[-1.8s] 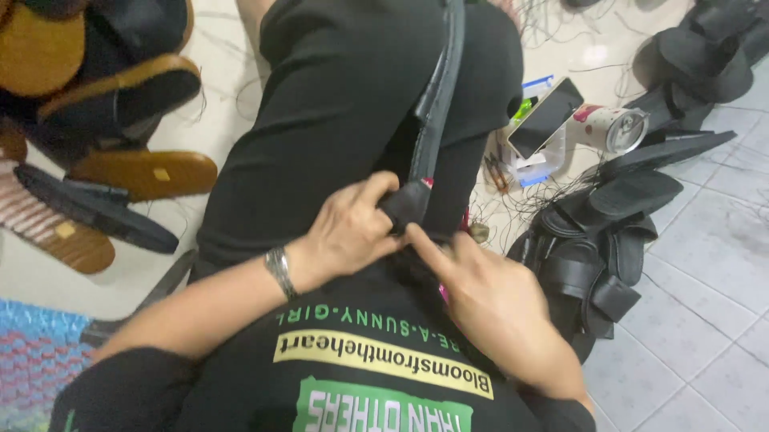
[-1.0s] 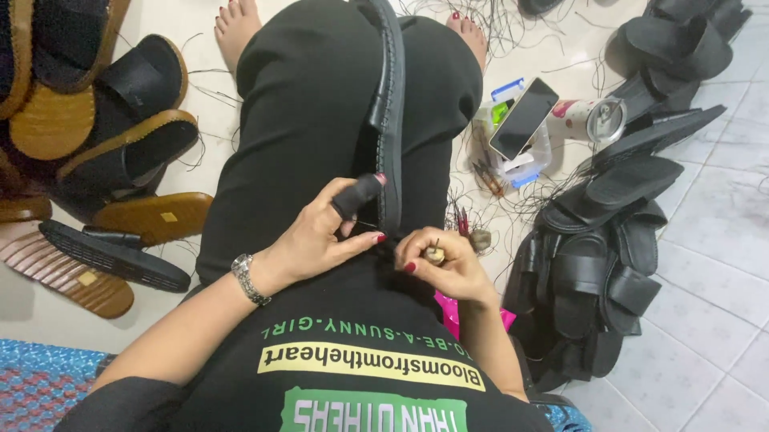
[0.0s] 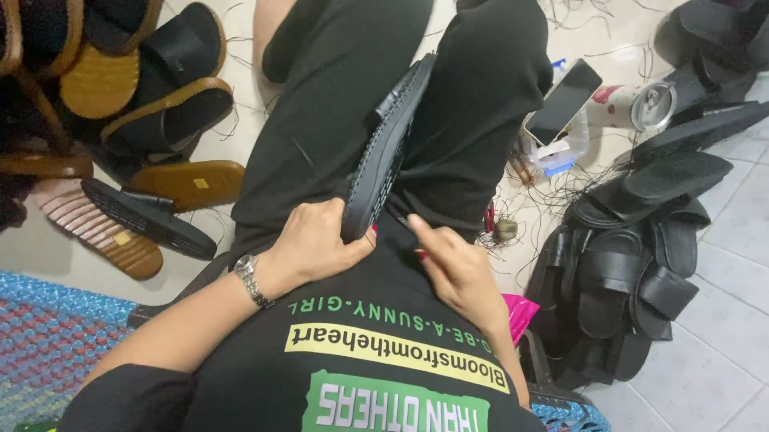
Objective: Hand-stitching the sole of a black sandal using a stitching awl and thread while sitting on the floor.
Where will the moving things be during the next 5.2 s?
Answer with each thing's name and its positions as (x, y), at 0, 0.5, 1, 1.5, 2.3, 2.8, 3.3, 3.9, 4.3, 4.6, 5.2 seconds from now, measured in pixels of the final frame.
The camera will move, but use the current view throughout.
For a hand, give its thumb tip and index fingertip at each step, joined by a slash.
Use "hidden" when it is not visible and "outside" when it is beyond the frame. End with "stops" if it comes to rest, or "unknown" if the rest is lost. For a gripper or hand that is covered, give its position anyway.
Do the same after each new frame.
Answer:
black slide sandal: (389, 144) (385, 147) (384, 151) (387, 152) (377, 153) (379, 155) (382, 149) (373, 145) (376, 146) (378, 146) (403, 147)
wooden-handled stitching awl: (421, 240) (385, 237) (372, 237) (363, 234) (378, 230) (383, 233) (376, 238) (462, 259) (454, 240) (416, 224) (400, 226)
black stitching thread: (305, 158) (305, 158) (305, 158) (305, 158) (298, 157) (337, 212) (368, 245) (394, 233) (386, 227) (336, 209) hidden
left hand: (373, 233)/(337, 230) (368, 232)/(332, 231) (376, 238)/(344, 229) (375, 245)/(346, 229) (330, 240)/(319, 232) (320, 223)/(328, 215) (357, 234)/(324, 233) (354, 226)/(320, 175) (359, 229)/(333, 175) (338, 241)/(325, 173) (389, 246)/(387, 171)
right hand: (429, 254)/(413, 218) (397, 245)/(374, 217) (383, 241)/(360, 213) (373, 236)/(349, 201) (377, 238)/(365, 188) (379, 239)/(375, 218) (381, 240)/(370, 219) (453, 262)/(441, 247) (413, 244)/(432, 207) (422, 243)/(412, 200) (424, 251)/(394, 216)

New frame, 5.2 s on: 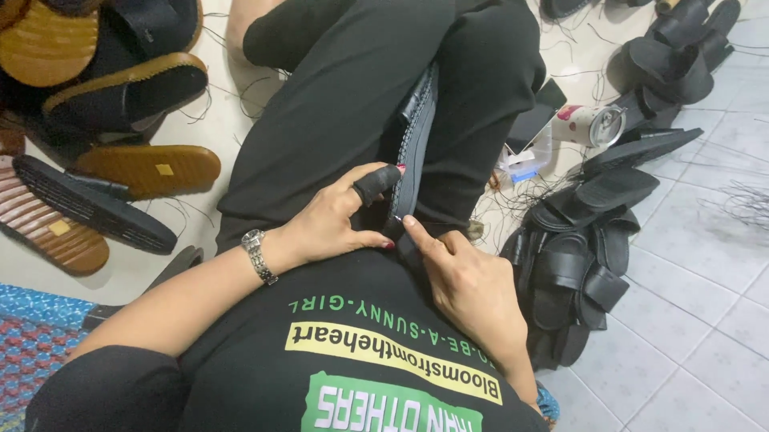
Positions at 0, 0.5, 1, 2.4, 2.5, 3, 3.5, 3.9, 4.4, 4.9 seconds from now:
black slide sandal: (413, 149) (417, 145) (414, 145) (417, 146) (422, 152) (398, 142) (397, 138) (392, 139) (394, 143) (399, 147)
wooden-handled stitching awl: (411, 229) (414, 230) (470, 232) (431, 252) (454, 263) (553, 263) (400, 222) (392, 221) (381, 225) (379, 217)
black stitching thread: hidden hidden hidden hidden hidden (354, 199) (350, 198) (276, 184) stops
left hand: (394, 247)/(396, 173) (388, 244)/(402, 175) (385, 242)/(397, 172) (394, 248)/(398, 180) (400, 249)/(398, 189) (299, 191)/(302, 193) (375, 244)/(351, 150) (374, 227)/(349, 204) (378, 226)/(350, 209) (379, 226)/(351, 210)
right hand: (433, 255)/(405, 219) (434, 255)/(415, 215) (479, 253)/(481, 208) (406, 261)/(433, 209) (441, 266)/(472, 227) (537, 273)/(551, 241) (413, 241)/(394, 207) (407, 234)/(384, 203) (388, 226)/(370, 203) (378, 219)/(384, 186)

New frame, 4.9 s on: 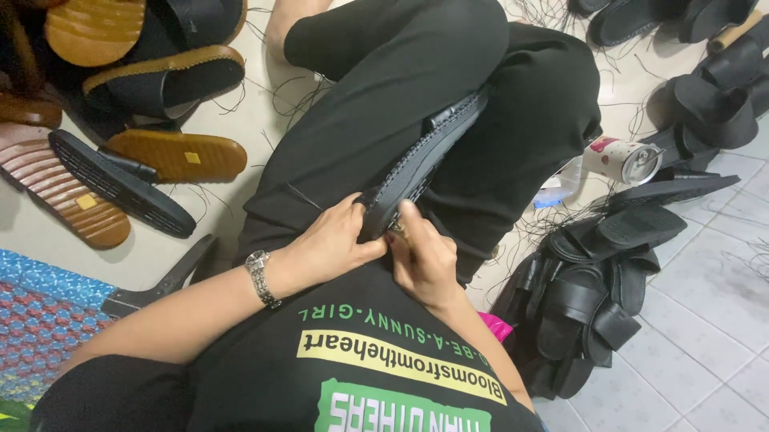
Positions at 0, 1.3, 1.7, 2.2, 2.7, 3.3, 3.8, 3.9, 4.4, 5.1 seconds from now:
black slide sandal: (423, 161) (430, 159) (429, 161) (425, 156) (426, 152) (428, 148) (440, 144) (442, 142) (436, 147) (417, 140)
wooden-handled stitching awl: (398, 230) (405, 228) (406, 230) (414, 234) (404, 240) (451, 251) (452, 234) (454, 235) (428, 239) (565, 282)
black stitching thread: (303, 197) (367, 201) (374, 211) (376, 202) (391, 243) (412, 225) (415, 231) (417, 230) (411, 228) (449, 226)
left hand: (395, 239)/(368, 218) (348, 190)/(346, 184) (351, 219)/(341, 205) (362, 211)/(364, 193) (391, 237)/(356, 217) (390, 227)/(372, 172) (419, 233)/(414, 225) (419, 233)/(418, 227) (398, 244)/(374, 215) (357, 230)/(332, 219)
right hand: (395, 232)/(406, 201) (407, 239)/(404, 202) (406, 242)/(404, 203) (406, 239)/(410, 214) (410, 252)/(406, 222) (428, 242)/(427, 234) (419, 234)/(420, 235) (419, 235)/(421, 236) (435, 245)/(431, 229) (577, 287)/(579, 259)

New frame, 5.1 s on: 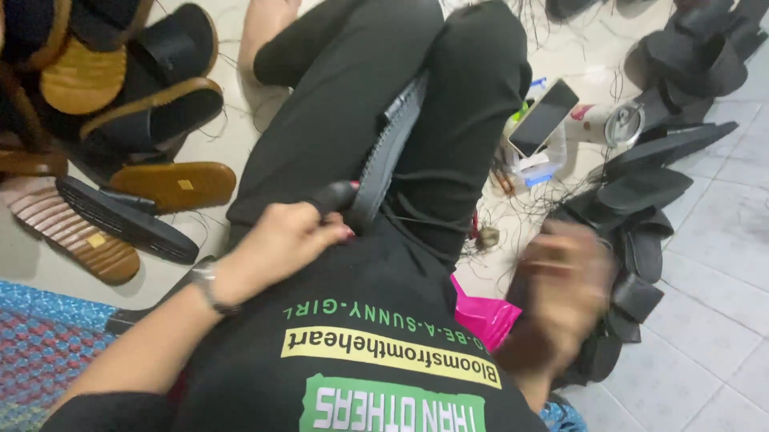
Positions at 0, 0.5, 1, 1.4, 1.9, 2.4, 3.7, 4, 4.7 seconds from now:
black slide sandal: (387, 146) (392, 150) (392, 154) (387, 159) (390, 161) (398, 153) (387, 159) (383, 152) (394, 197)
wooden-handled stitching awl: (550, 264) (394, 230) (383, 230) (374, 229) (389, 231) (389, 235) (409, 245) (581, 303) (518, 212)
black stitching thread: (427, 223) (359, 216) (292, 208) (319, 208) (352, 208) (376, 232) hidden hidden hidden
left hand: (339, 236)/(316, 230) (374, 253)/(346, 180) (376, 235)/(342, 236) (352, 243)/(333, 237) (336, 220)/(337, 203) (368, 231)/(336, 222) (373, 231)/(342, 212) (348, 217)/(324, 211) (275, 280)/(297, 254)
right hand: (564, 267)/(560, 238) (405, 239)/(383, 214) (379, 231)/(375, 206) (373, 229)/(364, 192) (383, 236)/(378, 202) (402, 252)/(392, 224) (382, 250)/(392, 228) (666, 313)/(660, 321) (500, 207)/(506, 168)

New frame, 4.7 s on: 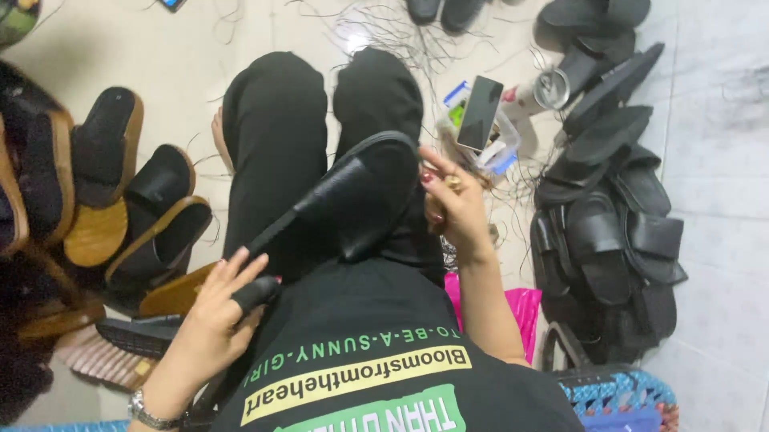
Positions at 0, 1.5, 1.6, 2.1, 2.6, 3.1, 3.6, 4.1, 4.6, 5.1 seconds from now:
black slide sandal: (336, 206) (336, 237) (357, 229) (341, 177) (344, 170) (369, 177) (373, 154) (367, 163) (382, 162) (379, 170)
wooden-handled stitching awl: (452, 182) (464, 204) (508, 201) (386, 126) (406, 172) (425, 218) (404, 148) (395, 188) (400, 187) (401, 195)
black stitching thread: hidden hidden hidden (287, 225) (281, 211) (368, 214) (371, 203) (375, 190) (389, 191) (388, 198)
left hand: (255, 310)/(265, 280) (328, 309)/(327, 294) (318, 315)/(339, 273) (209, 289)/(211, 240) (159, 200)/(138, 180) (352, 211)/(350, 171) (373, 199)/(355, 144) (366, 211)/(355, 131) (376, 210)/(354, 175) (370, 218)/(347, 180)
right hand: (433, 184)/(427, 150) (439, 223)/(432, 198) (466, 217)/(461, 183) (365, 133)/(371, 121) (385, 178)/(373, 138) (398, 218)/(407, 163) (380, 164)/(376, 103) (418, 205)/(385, 177) (425, 211)/(393, 175) (420, 212)/(393, 185)

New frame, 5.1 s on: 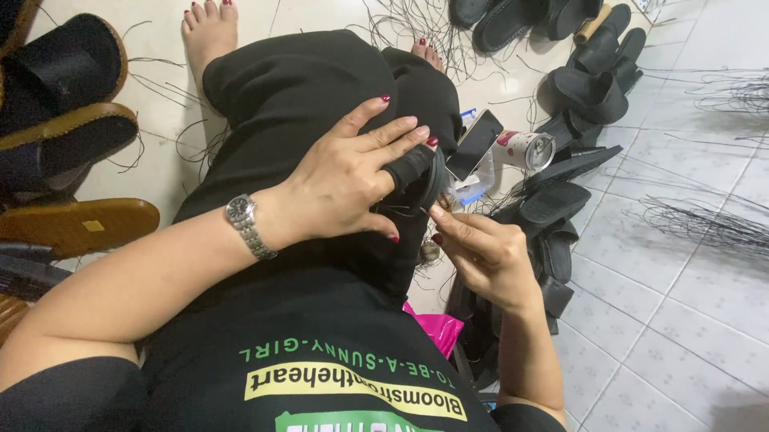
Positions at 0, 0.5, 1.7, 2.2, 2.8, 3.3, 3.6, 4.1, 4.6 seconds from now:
black slide sandal: (418, 186) (414, 200) (400, 187) (400, 187) (403, 183) (405, 178) (422, 194) (402, 174) (402, 174)
wooden-handled stitching awl: (435, 221) (429, 235) (412, 239) (414, 225) (478, 285) (456, 260) (486, 246) (548, 255) (431, 250)
black stitching thread: (405, 211) (397, 222) (386, 232) (391, 210) (415, 234) (406, 231) (421, 230) (355, 190) (386, 216)
left hand: (389, 231)/(379, 185) (382, 239)/(380, 193) (372, 246)/(340, 248) (373, 224)/(375, 207) (382, 226)/(399, 191) (392, 222)/(394, 193) (396, 231)/(390, 217) (290, 139)/(258, 129) (373, 226)/(323, 231)
right hand: (446, 242)/(435, 211) (442, 251)/(427, 224) (418, 249)/(416, 227) (421, 235)/(422, 218) (450, 289)/(452, 243) (412, 267)/(420, 263) (457, 257)/(460, 257) (564, 269)/(570, 261) (408, 240)/(420, 220)

